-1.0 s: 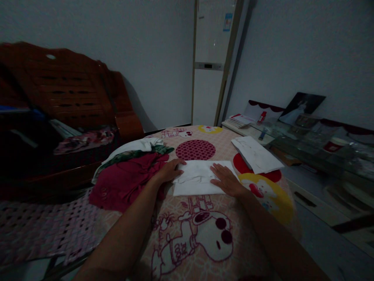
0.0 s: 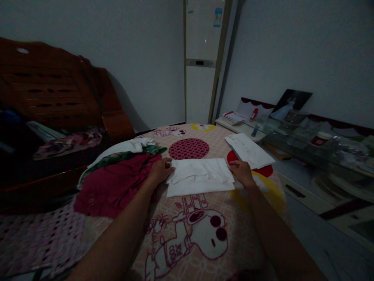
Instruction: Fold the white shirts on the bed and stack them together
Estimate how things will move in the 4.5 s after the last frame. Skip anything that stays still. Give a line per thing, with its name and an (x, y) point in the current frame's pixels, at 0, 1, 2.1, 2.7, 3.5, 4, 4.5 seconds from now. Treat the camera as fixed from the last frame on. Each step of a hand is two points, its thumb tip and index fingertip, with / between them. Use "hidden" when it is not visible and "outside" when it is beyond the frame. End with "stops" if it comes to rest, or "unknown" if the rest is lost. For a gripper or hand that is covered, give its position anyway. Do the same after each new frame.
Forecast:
folded white shirt: (200, 176) (199, 176) (200, 176) (204, 166) (252, 142) (250, 146) (249, 149)
left hand: (173, 168)/(172, 161) (173, 169)/(173, 160) (175, 168)/(172, 165) (177, 158)/(177, 160) (238, 126)/(242, 127) (236, 147)/(237, 139) (183, 159)/(183, 155)
right hand: (230, 166)/(228, 163) (223, 167)/(228, 170) (220, 162)/(222, 159) (226, 160)/(226, 158) (264, 154)/(266, 148) (257, 157)/(260, 153) (218, 167)/(216, 163)

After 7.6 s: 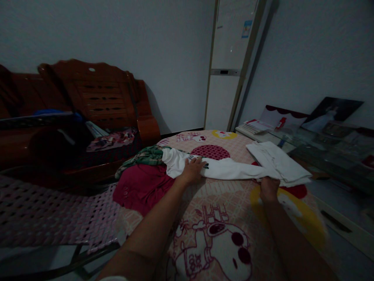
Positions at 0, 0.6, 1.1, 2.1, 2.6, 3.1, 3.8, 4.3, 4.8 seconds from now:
white T-shirt with print: (216, 168) (219, 165) (219, 166) (223, 168) (224, 170) (219, 169) (214, 165) stops
left hand: (201, 178)/(207, 163) (187, 154)/(188, 154) (183, 153)/(183, 147) (186, 152)/(188, 149) (219, 171)/(224, 167) (229, 180)/(234, 176) (187, 153)/(183, 145) unknown

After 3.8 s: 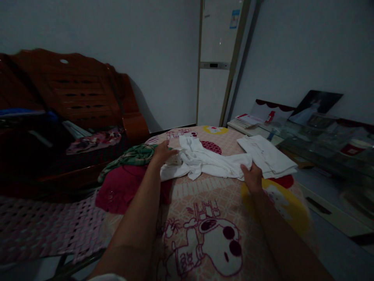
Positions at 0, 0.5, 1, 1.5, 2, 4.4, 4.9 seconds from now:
white T-shirt with print: (206, 162) (204, 160) (206, 162) (207, 163) (206, 164) (216, 169) (217, 168)
right hand: (241, 165)/(242, 163) (237, 170)/(239, 165) (259, 165)/(264, 164) (267, 165)/(272, 164) (260, 165)/(264, 162) (236, 163)/(241, 157) (240, 155)/(240, 154)

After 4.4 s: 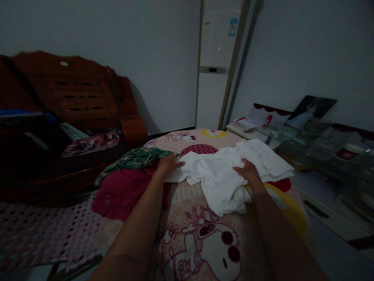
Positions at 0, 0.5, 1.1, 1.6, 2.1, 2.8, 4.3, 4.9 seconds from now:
white T-shirt with print: (215, 173) (216, 172) (206, 163) (206, 161) (212, 166) stops
left hand: (184, 163)/(177, 163) (182, 158)/(183, 155) (180, 144)/(174, 135) (200, 182)/(193, 183) (191, 163)/(189, 163) (179, 169)/(177, 171) (174, 156)/(171, 150) (177, 155)/(172, 146)
right hand: (235, 167)/(240, 161) (239, 159)/(239, 158) (234, 149)/(232, 145) (221, 175)/(222, 181) (250, 168)/(246, 168) (198, 204)/(199, 195) (208, 199)/(200, 201) (197, 211)/(193, 202)

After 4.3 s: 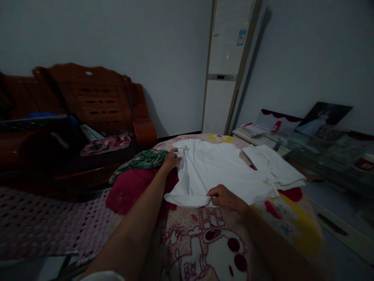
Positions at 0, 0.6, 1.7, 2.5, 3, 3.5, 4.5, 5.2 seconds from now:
white T-shirt with print: (217, 171) (217, 171) (215, 171) (218, 173) (215, 173) (207, 176) (200, 177) (203, 177)
left hand: (181, 159)/(179, 153) (185, 158)/(180, 149) (166, 161)/(169, 153) (170, 159)/(171, 156) (167, 161)/(168, 152) (163, 146)/(163, 140) (238, 212)/(239, 211) (242, 203)/(242, 203)
right hand: (214, 203)/(206, 204) (203, 214)/(200, 205) (200, 214)/(191, 207) (178, 202)/(175, 198) (171, 208)/(172, 205) (176, 213)/(169, 214) (264, 184)/(264, 182) unknown

